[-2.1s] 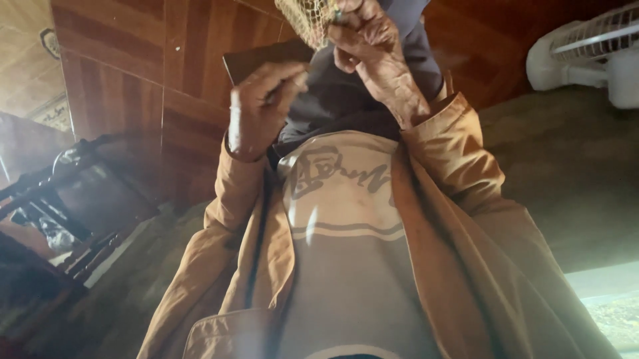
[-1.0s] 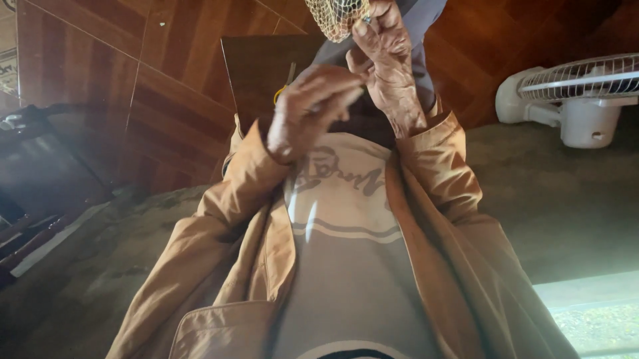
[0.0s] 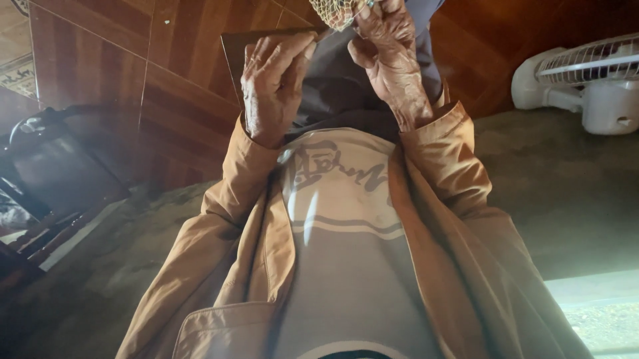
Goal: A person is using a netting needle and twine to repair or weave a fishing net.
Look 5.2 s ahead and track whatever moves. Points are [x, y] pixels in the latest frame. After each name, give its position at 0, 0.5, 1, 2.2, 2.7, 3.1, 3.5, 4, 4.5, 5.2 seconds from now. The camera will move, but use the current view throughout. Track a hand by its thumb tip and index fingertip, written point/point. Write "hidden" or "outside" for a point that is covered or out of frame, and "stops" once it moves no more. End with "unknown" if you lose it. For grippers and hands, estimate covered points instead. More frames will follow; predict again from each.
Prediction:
cream fishing net: [335, 12] [332, 11] [330, 14] [331, 9] outside outside outside outside outside outside
left hand: [310, 50]/[312, 36] [312, 47]/[318, 33] [308, 44]/[318, 32] [326, 47]/[325, 33] [339, 26]/[341, 11] [333, 25]/[328, 13] [339, 18]/[335, 9] [283, 38]/[300, 3] outside outside
right hand: [356, 11]/[366, 4] [356, 12]/[370, 5] [358, 12]/[361, 6] [364, 10]/[371, 14] [354, 27]/outside [343, 33]/[359, 7] [333, 21]/outside [345, 1]/outside outside outside

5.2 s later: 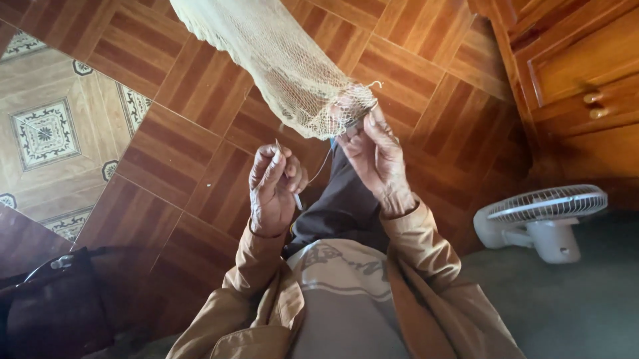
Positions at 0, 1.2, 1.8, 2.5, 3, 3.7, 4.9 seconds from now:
cream fishing net: [280, 62] [311, 80] [329, 91] [339, 100] [352, 117] [355, 118] [378, 135]
white netting needle: [291, 184] hidden [271, 119] [281, 131] [303, 149] [312, 146] [363, 116]
left hand: [280, 155]/[285, 151] [319, 135]/[309, 114] [304, 112]/[300, 93] [321, 121]/[319, 117] [335, 141]/[336, 139] [349, 136]/[343, 135] [378, 111]/[371, 96]
right hand: [370, 123]/[367, 104] [368, 135]/[381, 99] [371, 136]/[386, 99] [370, 139]/[392, 98] [383, 145]/[396, 115] [376, 153]/[393, 121] [364, 157]/[374, 129]

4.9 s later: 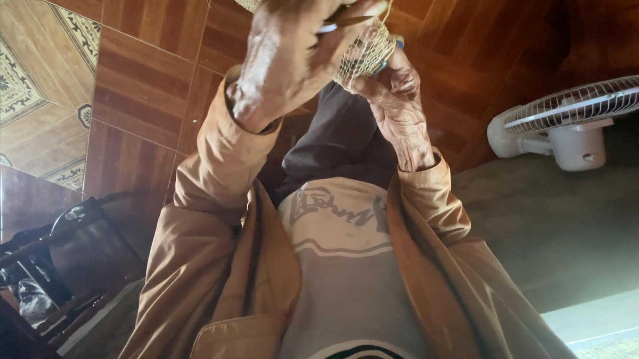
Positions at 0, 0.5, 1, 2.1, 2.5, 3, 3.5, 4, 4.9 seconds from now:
cream fishing net: [367, 50] [374, 58] [374, 49] [319, 47] [326, 49] [327, 49] stops
white netting needle: [341, 23] hidden hidden [316, 134] [322, 121] hidden hidden hidden hidden
right hand: [352, 82]/[364, 39] [363, 82]/[368, 38] [362, 70]/[365, 45] [355, 71]/[355, 60] [356, 73]/[361, 58] [357, 74]/[357, 63] [357, 73]/[357, 67] [358, 74]/[368, 79] [358, 74]/[372, 85]

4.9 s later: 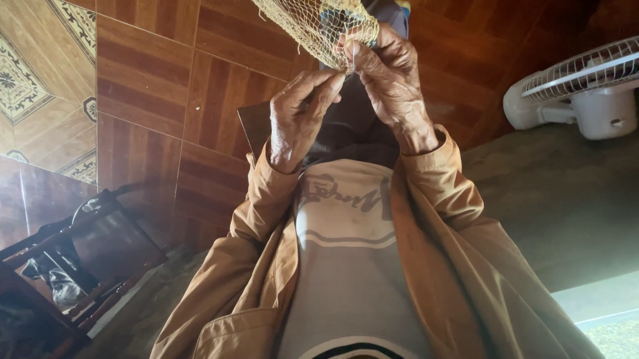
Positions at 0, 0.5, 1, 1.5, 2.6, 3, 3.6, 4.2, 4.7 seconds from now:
cream fishing net: [319, 26] [320, 24] [308, 19] [313, 24] [324, 31] [322, 30] [320, 31] [322, 34] [324, 36]
white netting needle: hidden [309, 99] [323, 85] hidden [256, 116] [313, 93] [318, 105] [284, 121] [272, 153]
left hand: [338, 86]/[342, 72] [326, 76]/[326, 61] [351, 60]/[346, 46] [352, 64]/[342, 60] [212, 126]/[165, 97] [288, 75]/[301, 68] [287, 72]/[297, 68] [218, 83]/[239, 89] [194, 120]/[229, 131]
right hand: [353, 47]/[369, 58] [346, 51]/[344, 43] [349, 61]/[344, 45] [340, 54]/[346, 52] [349, 47]/[359, 20] [348, 45]/[352, 35] [345, 49]/[352, 38] [361, 53]/[352, 37] [369, 42]/[381, 51]

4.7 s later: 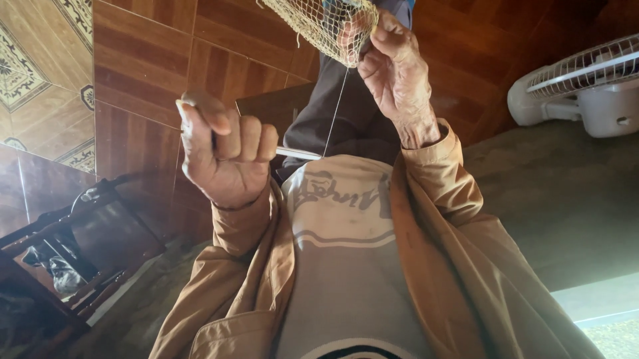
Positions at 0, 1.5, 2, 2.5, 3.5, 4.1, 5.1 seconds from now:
cream fishing net: [327, 26] [329, 27] [329, 27] [326, 24] [324, 39] [302, 19] outside
white netting needle: [272, 150] [287, 130] hidden hidden hidden hidden hidden
left hand: [191, 114]/[227, 126] [271, 101]/[271, 88] [337, 75]/[333, 79] [342, 87]/[342, 91] [328, 95]/[325, 98] [336, 87]/[339, 81] [338, 93]/[339, 92]
right hand: [374, 33]/[387, 43] [353, 46]/[366, 23] [347, 45]/[392, 49] [344, 57]/[350, 36] [364, 60]/[368, 38] [341, 75]/[344, 31] [341, 69]/[348, 57]

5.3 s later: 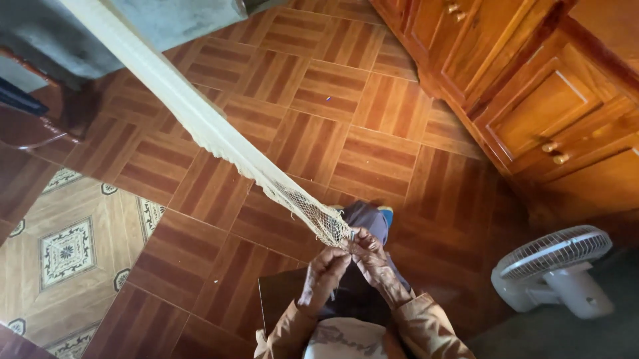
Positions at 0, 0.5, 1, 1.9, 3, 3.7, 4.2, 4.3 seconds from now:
cream fishing net: [220, 135] [209, 130] [230, 146] [305, 202] [316, 208] [313, 211] [316, 216] [316, 217]
white netting needle: hidden hidden hidden [315, 259] [319, 257] [320, 259] [321, 271] [322, 272]
left hand: [344, 256]/[345, 255] [347, 256]/[347, 265] [335, 254]/[329, 242] [315, 226]/[315, 241] [314, 230]/[319, 230] [319, 224]/[319, 231] [323, 245]/[326, 244] [321, 245]/[323, 244]
right hand: [344, 244]/[349, 238] [348, 245]/[351, 234] [351, 228]/[355, 228] [351, 221]/[353, 216] [349, 220]/[350, 218] [338, 233]/[348, 223] stops

